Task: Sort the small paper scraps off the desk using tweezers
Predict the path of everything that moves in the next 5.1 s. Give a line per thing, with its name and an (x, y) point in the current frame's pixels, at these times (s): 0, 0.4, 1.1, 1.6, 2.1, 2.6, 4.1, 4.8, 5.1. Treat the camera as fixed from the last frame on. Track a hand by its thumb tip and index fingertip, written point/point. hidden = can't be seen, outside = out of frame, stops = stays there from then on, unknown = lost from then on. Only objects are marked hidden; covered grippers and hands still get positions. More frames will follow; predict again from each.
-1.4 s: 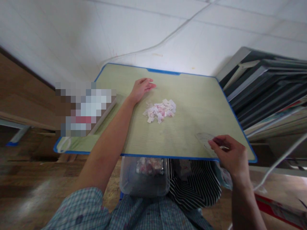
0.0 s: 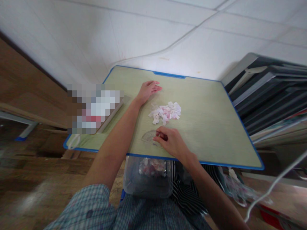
clear plastic protractor: (152, 138) (149, 144) (147, 153) (162, 142) (159, 150) (160, 155) (173, 122) (176, 127) (176, 126)
pink paper scrap: hidden hidden hidden hidden hidden hidden hidden (166, 123) (168, 137)
right hand: (154, 138)/(157, 140) (150, 144)/(152, 144) (148, 153)/(150, 154) (165, 141)/(165, 142) (161, 149)/(163, 150) (160, 159)/(161, 158) (177, 124)/(171, 125) (177, 124)/(172, 122) (178, 123)/(172, 122)

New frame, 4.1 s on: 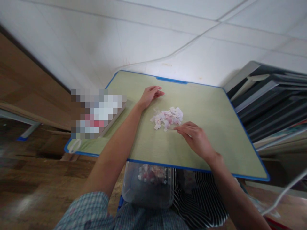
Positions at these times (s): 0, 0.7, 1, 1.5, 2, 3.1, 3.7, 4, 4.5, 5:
clear plastic protractor: (175, 128) (178, 133) (177, 132) (173, 129) (176, 132) (179, 136) (178, 138) (177, 139) (179, 140) (186, 136)
pink paper scrap: hidden (168, 131) (170, 145) stops
small white paper scrap: hidden hidden hidden hidden (167, 135) (169, 136) (166, 142) (166, 142) (170, 143) (179, 137)
right hand: (179, 130)/(173, 131) (179, 130)/(174, 128) (180, 129)/(174, 128) (177, 130)/(170, 130) (178, 131)/(174, 130) (183, 136)/(179, 134) (182, 137)/(178, 135) (181, 138)/(176, 137) (183, 138)/(178, 138) (190, 137)/(184, 137)

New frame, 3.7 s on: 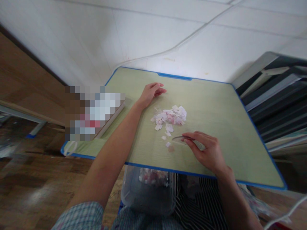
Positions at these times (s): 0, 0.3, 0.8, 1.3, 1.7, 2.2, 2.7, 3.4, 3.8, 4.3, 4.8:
clear plastic protractor: (181, 140) (180, 142) (182, 143) (190, 138) (206, 166) (217, 174) (184, 146) (161, 161) (170, 149) (177, 143) (178, 142)
small white paper scrap: (168, 144) (168, 144) (172, 145) (181, 139) (195, 165) hidden hidden hidden hidden hidden hidden
small white paper scrap: (164, 137) (164, 137) (164, 137) (164, 137) (164, 137) (164, 137) (164, 137) (164, 137) (164, 137) (164, 145) (164, 151)
small white paper scrap: hidden hidden hidden hidden hidden hidden hidden hidden hidden (165, 138) (163, 147)
right hand: (185, 139)/(181, 137) (184, 140)/(178, 139) (186, 140)/(180, 140) (194, 139)/(188, 139) (213, 168)/(206, 168) (225, 178)/(218, 178) (188, 144)/(186, 143) (164, 159)/(159, 159) (174, 149)/(168, 146) (180, 141)/(175, 139) (182, 141)/(176, 139)

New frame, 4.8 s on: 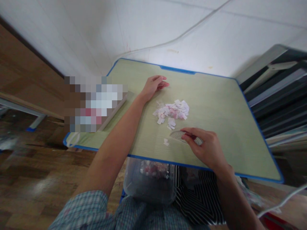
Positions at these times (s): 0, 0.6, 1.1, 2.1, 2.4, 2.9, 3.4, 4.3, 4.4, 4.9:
clear plastic protractor: (180, 136) (178, 145) (179, 142) (178, 147) (180, 141) (178, 148) (183, 143) (201, 140) (200, 144) (203, 145)
small white paper scrap: (166, 144) (163, 155) stops
small white paper scrap: (166, 141) (165, 152) (167, 141) (166, 150) (166, 150) (166, 150) (173, 144) (189, 139) (188, 144) (190, 143)
right hand: (184, 135)/(178, 132) (182, 143)/(177, 142) (184, 140)/(178, 139) (180, 144)/(175, 144) (185, 140)/(180, 139) (181, 146)/(177, 146) (188, 142)/(183, 141) (205, 139)/(202, 137) (206, 140)/(202, 139) (209, 143)/(205, 141)

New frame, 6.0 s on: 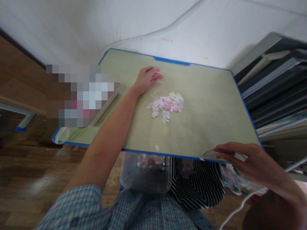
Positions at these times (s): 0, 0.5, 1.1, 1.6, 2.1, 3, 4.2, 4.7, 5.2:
clear plastic protractor: (213, 155) (185, 148) (168, 138) (184, 144) (215, 162) (160, 140) (178, 122) (170, 125) (175, 134)
small white paper scrap: (157, 148) (157, 148) (158, 139) (174, 146) hidden hidden hidden hidden hidden
narrow white paper strip: hidden (163, 121) (163, 121) (163, 121) (163, 121) (163, 121) (163, 121) (162, 128) (168, 136)
right hand: (217, 151)/(213, 152) (190, 145)/(186, 146) (170, 138)/(167, 139) (188, 144)/(184, 146) (225, 163)/(220, 162) (165, 138)/(159, 136) (183, 123)/(177, 120) (175, 124)/(169, 121) (181, 135)/(174, 135)

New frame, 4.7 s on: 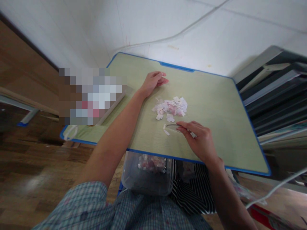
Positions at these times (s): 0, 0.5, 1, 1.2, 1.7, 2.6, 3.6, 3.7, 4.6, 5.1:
clear plastic protractor: (174, 128) (178, 137) (204, 157) (212, 163) (212, 162) (178, 122) (172, 133) (176, 138) (209, 161) (204, 146)
narrow white paper strip: (166, 131) (172, 139) (197, 156) (203, 162) (203, 165) hidden hidden hidden hidden hidden
small clump of white paper scraps: (170, 118) (170, 118) (170, 118) (170, 118) (170, 118) (166, 127) (167, 137) (171, 141) (203, 162) hidden
right hand: (179, 127)/(173, 124) (185, 138)/(177, 138) (215, 161)/(207, 160) (224, 165)/(215, 166) (221, 162)/(216, 164) (183, 123)/(177, 120) (178, 134)/(171, 134) (183, 138)/(175, 139) (222, 171)/(212, 165) (212, 149)/(206, 144)

